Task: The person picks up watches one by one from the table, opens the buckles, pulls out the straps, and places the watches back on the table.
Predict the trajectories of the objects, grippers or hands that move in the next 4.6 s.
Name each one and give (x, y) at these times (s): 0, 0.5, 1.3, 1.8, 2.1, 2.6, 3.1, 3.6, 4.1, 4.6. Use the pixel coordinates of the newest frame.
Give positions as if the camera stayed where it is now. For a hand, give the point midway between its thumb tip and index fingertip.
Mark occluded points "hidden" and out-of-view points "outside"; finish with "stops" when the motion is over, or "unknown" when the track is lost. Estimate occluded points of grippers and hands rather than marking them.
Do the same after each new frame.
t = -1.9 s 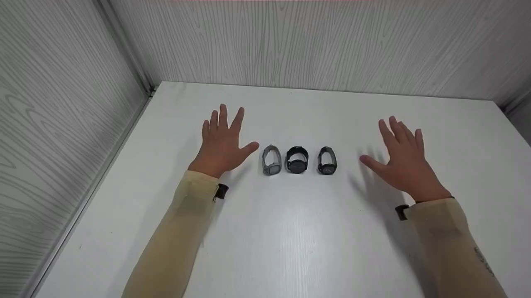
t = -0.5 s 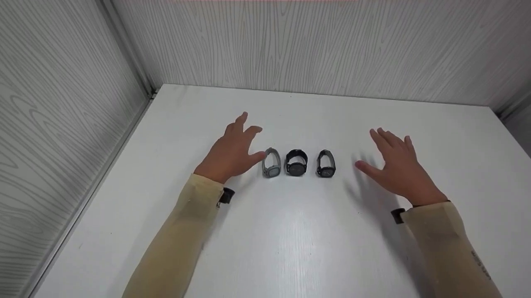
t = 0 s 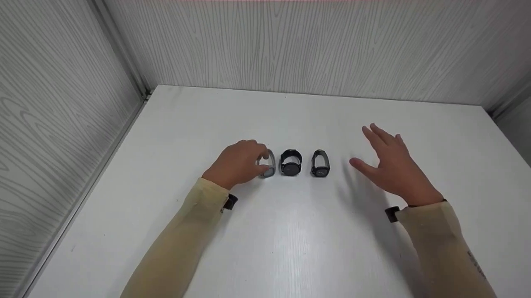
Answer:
gray wristwatch: (267, 164) (269, 163) (269, 163) (269, 163) (269, 163) (269, 163) (269, 163) (268, 163) (265, 162) (281, 134)
left hand: (264, 159) (265, 163) (264, 163) (265, 165) (265, 165) (265, 165) (264, 164) (264, 165) (259, 164) (274, 139)

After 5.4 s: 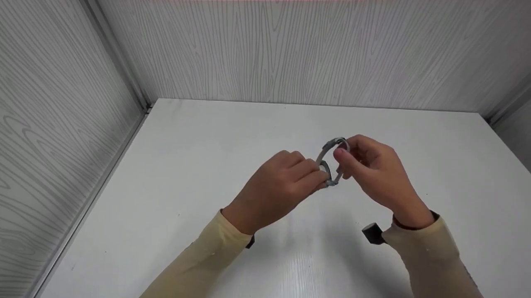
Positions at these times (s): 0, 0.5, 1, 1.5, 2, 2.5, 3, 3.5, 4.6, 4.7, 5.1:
gray wristwatch: (332, 161) (332, 159) (326, 161) (321, 156) (313, 169) (313, 171) (317, 168) (317, 166) (320, 168) stops
left hand: (319, 175) (337, 144) (327, 155) (325, 150) (317, 158) stops
right hand: (331, 151) (335, 151) (334, 147) (330, 138) (321, 153) stops

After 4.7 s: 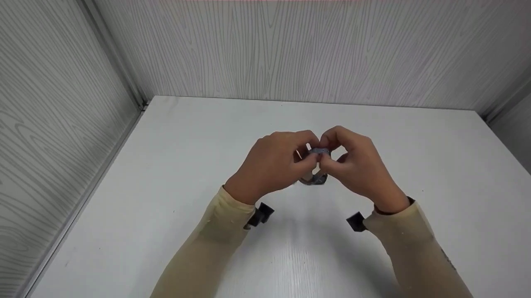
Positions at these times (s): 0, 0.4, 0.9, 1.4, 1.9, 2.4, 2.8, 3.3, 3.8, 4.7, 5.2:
left hand: (314, 151) (312, 153) (312, 154) (315, 149) (310, 151) (307, 153) (303, 155) (301, 155) (303, 150) (301, 157) (301, 156)
right hand: (319, 150) (317, 151) (316, 151) (316, 145) (313, 149) (313, 153) (312, 155) (308, 154) (310, 148) (304, 158) (305, 157)

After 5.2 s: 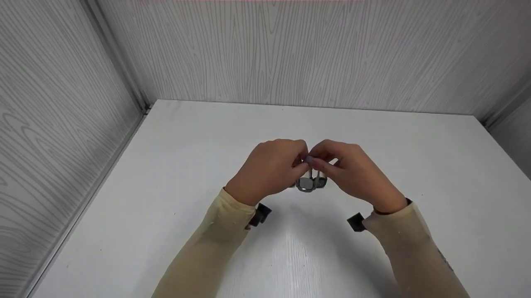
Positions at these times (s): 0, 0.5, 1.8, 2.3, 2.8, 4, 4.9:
gray wristwatch: (306, 175) (305, 174) (309, 164) (308, 167) (306, 170) stops
left hand: (302, 160) (301, 160) (304, 152) (305, 150) (308, 154) stops
right hand: (305, 160) (304, 160) (308, 148) (309, 146) (309, 149) (313, 152) (316, 154)

